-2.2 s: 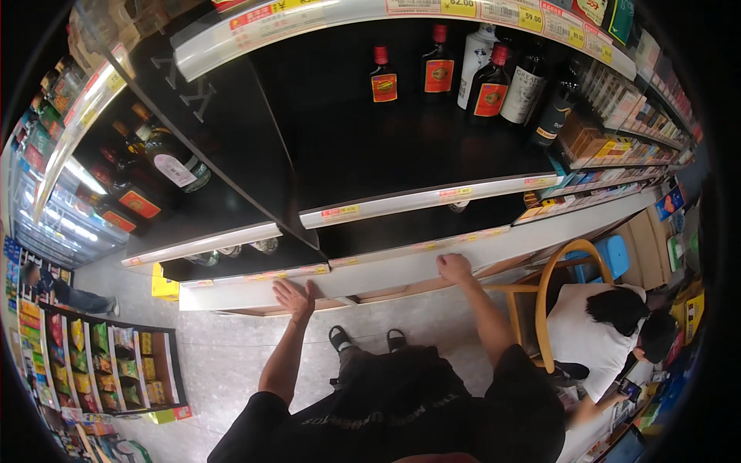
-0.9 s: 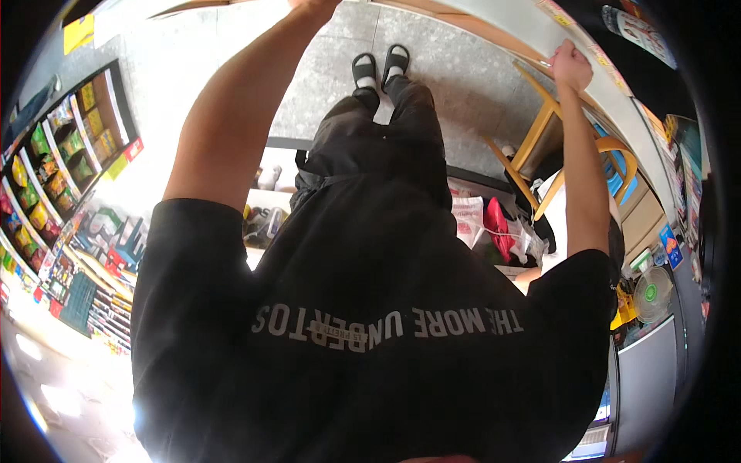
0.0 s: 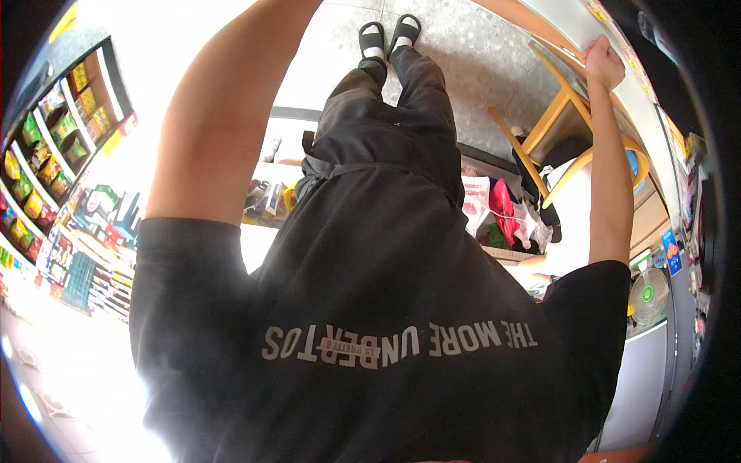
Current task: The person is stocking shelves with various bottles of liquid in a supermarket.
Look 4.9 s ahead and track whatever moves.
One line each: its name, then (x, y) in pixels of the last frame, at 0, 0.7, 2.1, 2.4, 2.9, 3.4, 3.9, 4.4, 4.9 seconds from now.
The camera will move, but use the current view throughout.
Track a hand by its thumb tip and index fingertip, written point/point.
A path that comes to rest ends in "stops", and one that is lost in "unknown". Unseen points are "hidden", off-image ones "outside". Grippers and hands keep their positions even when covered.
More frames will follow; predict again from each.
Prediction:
right hand: (600, 40)/(586, 48) (582, 28)/(566, 34) unknown

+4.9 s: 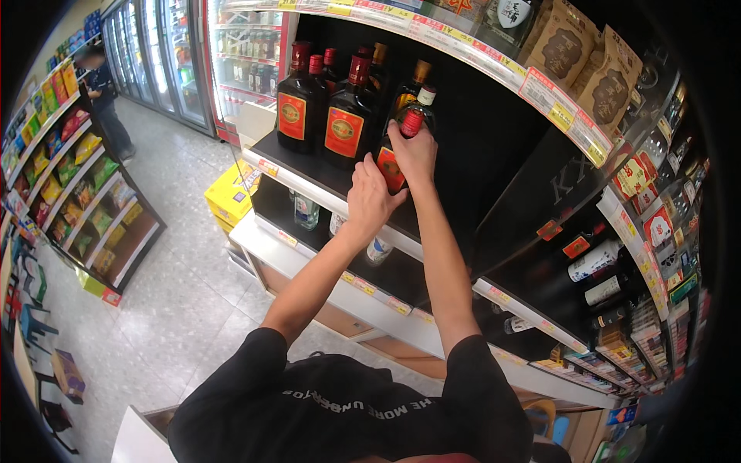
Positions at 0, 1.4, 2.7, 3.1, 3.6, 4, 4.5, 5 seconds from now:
white liquor bottle with blue cap and blue pattern: (595, 260) (595, 260) (582, 265) (581, 274) (585, 282) (582, 336) (514, 340) (459, 183)
left hand: (401, 192)/(371, 155) (462, 318)/(476, 296) (479, 350)/(492, 330) (492, 355)/(507, 335) (543, 324)/(550, 298) (551, 334)/(549, 300) (472, 340)/(463, 292) (431, 244)/(416, 199)
right hand: (393, 122)/(403, 129) (547, 296)/(545, 293) (608, 241)/(615, 243) (607, 241)/(609, 237) (605, 266)/(601, 263) (615, 341)/(615, 334) (563, 350)/(568, 345) (477, 159)/(475, 154)

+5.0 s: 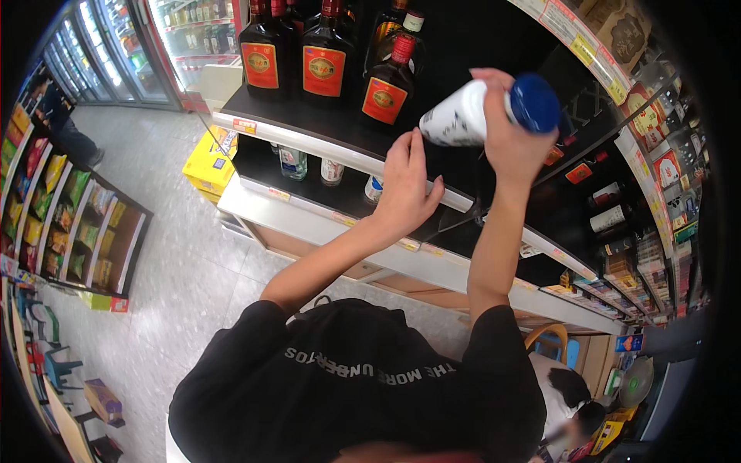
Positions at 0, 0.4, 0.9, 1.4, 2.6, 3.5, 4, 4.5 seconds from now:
white liquor bottle with blue cap and blue pattern: (472, 113) (464, 74) (451, 72) (451, 76) (458, 66) stops
dark flat liquor bottle with red cap and red label: (582, 170) (582, 170) (582, 170) (582, 170) (582, 170) (570, 164) (576, 177) (577, 260)
left hand: (440, 179)/(418, 131) (441, 202)/(432, 155) (440, 202)/(431, 155) (438, 204)/(429, 157) (462, 263)/(481, 251) (513, 274)/(525, 260) (520, 274)/(532, 257) (531, 278)/(536, 241)
right hand: (489, 86)/(486, 81) (468, 29)/(476, 36) (456, 29)/(460, 38) (458, 34)/(463, 41) (541, 231)/(538, 223) (580, 144)/(580, 142) (585, 157)/(578, 157) (608, 249)/(599, 252)

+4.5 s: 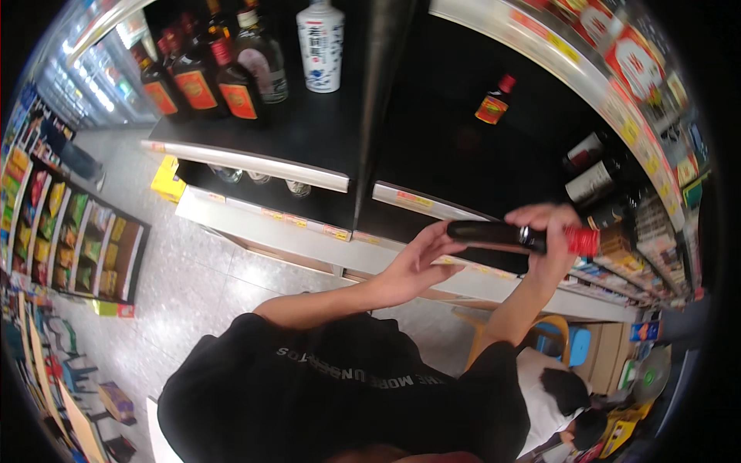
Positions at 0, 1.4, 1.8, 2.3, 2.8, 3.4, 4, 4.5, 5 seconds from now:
dark flat liquor bottle with red cap and red label: (512, 237) (325, 76) (313, 75) (302, 67) stops
small dark liquor bottle with red cap and orange label: (494, 104) (494, 104) (494, 104) (494, 104) (494, 104) (493, 106) (509, 173) (306, 211) (299, 105)
left hand: (444, 266)/(450, 217) (255, 225)/(264, 211) (259, 232)/(270, 219) (294, 241)/(303, 229) (372, 264)/(379, 257) (392, 270)/(400, 261) (436, 236)/(440, 198) (287, 239)/(284, 198) (194, 269)/(212, 252)
right hand: (553, 217)/(540, 223) (315, 38)/(330, 44) (300, 39)/(331, 27) (311, 241)/(295, 218) (504, 96)/(510, 93) (489, 80)/(491, 82) (528, 132)/(513, 143) (289, 190)/(292, 190) (281, 68)/(304, 70)

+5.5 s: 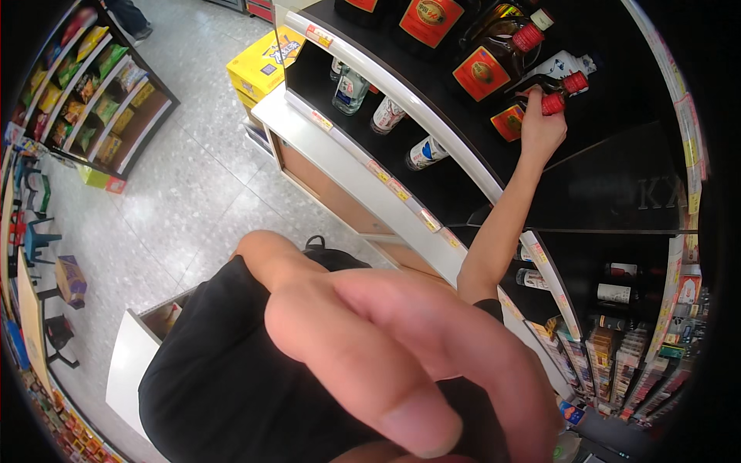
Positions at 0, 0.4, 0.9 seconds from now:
left hand: (354, 438)/outside (325, 274)/(431, 340) (351, 215)/(366, 212)
right hand: (536, 87)/(540, 94) (532, 83)/(542, 89) (526, 140)/(553, 140)

